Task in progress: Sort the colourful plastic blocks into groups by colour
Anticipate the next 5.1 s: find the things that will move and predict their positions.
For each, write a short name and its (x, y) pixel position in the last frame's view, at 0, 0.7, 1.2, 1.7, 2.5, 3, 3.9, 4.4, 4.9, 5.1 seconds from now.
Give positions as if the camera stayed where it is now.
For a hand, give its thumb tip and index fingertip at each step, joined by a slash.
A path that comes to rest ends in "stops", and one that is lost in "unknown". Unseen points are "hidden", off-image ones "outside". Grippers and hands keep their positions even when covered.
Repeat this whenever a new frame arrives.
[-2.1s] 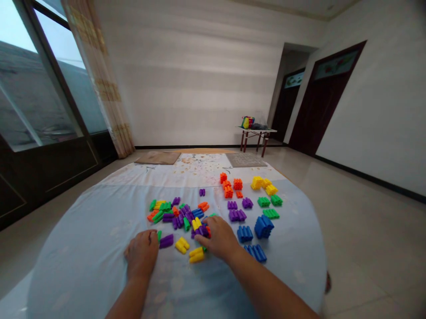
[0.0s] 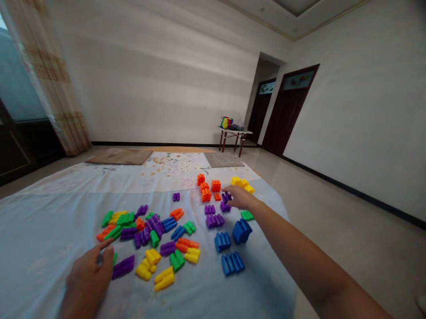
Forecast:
purple plastic block: (155, 224) (155, 224) (155, 224) (151, 229) (169, 243) (170, 245) (209, 207) stops
right hand: (229, 203)/(220, 194) (223, 203)/(216, 192) (170, 245)/(166, 231) (160, 231)/(161, 230) (175, 245)/(163, 239) (170, 254)/(167, 239) (210, 209)/(202, 200) (181, 242)/(173, 234) (170, 235)/(170, 228) (162, 237)/(166, 226)

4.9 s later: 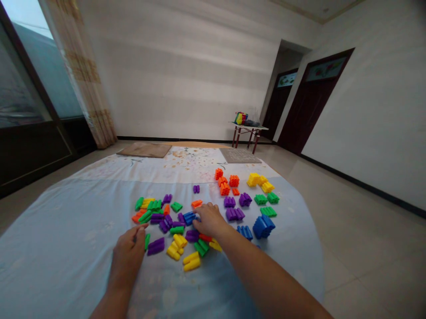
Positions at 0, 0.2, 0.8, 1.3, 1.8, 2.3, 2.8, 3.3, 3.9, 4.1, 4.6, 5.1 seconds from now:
blue plastic block: (190, 217) (189, 217) (218, 216) (246, 228) stops
blue plastic block: (200, 223) (200, 223) (200, 223) (200, 223) (200, 223) (199, 224) (209, 271) (222, 266) (253, 253) stops
right hand: (194, 223)/(193, 216) (186, 224)/(189, 214) (224, 224)/(212, 207) (253, 234)/(239, 221) (224, 237)/(216, 223) (204, 225)/(196, 219) (206, 287)/(205, 263) (229, 276)/(214, 257) (262, 262)/(250, 243) (262, 264)/(249, 245) (210, 256)/(203, 243) (191, 236)/(191, 225)

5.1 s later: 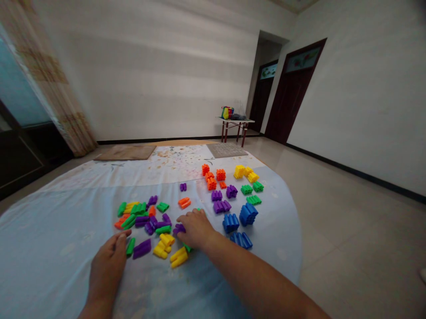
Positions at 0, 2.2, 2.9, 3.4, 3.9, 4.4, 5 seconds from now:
purple plastic block: (179, 229) (218, 205) stops
orange plastic block: hidden (188, 223) (186, 222) (185, 221) (182, 210) (166, 212) (204, 175)
thin orange plastic block: hidden (187, 220) (185, 220) (185, 219) (181, 212) (163, 225) (163, 226)
left hand: (124, 235)/(130, 232) (125, 235)/(131, 231) (124, 234)/(131, 232) (125, 234)/(131, 232) (125, 234)/(132, 231) (157, 232)/(155, 226) (160, 233)/(160, 224)
right hand: (177, 235)/(178, 224) (185, 229)/(182, 214) (189, 225)/(184, 222) (185, 224)/(187, 217) (183, 219)/(182, 214) (162, 218)/(163, 216) (202, 178)/(203, 177)

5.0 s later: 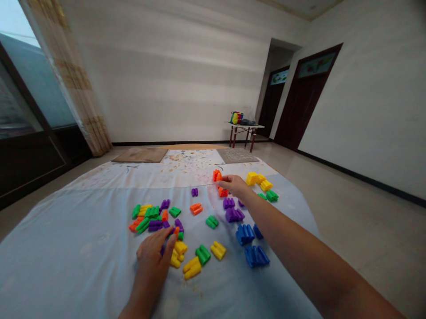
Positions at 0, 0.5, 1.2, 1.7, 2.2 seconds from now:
orange plastic block: (218, 181) (235, 189) stops
left hand: (174, 239)/(173, 229) (180, 219)/(179, 215) (184, 219)/(184, 212) (140, 218)/(136, 214) (160, 211)/(158, 207)
right hand: (217, 184)/(217, 183) (236, 194)/(236, 189) (232, 185)/(233, 183) (195, 280)/(190, 269) (193, 283)/(186, 279)

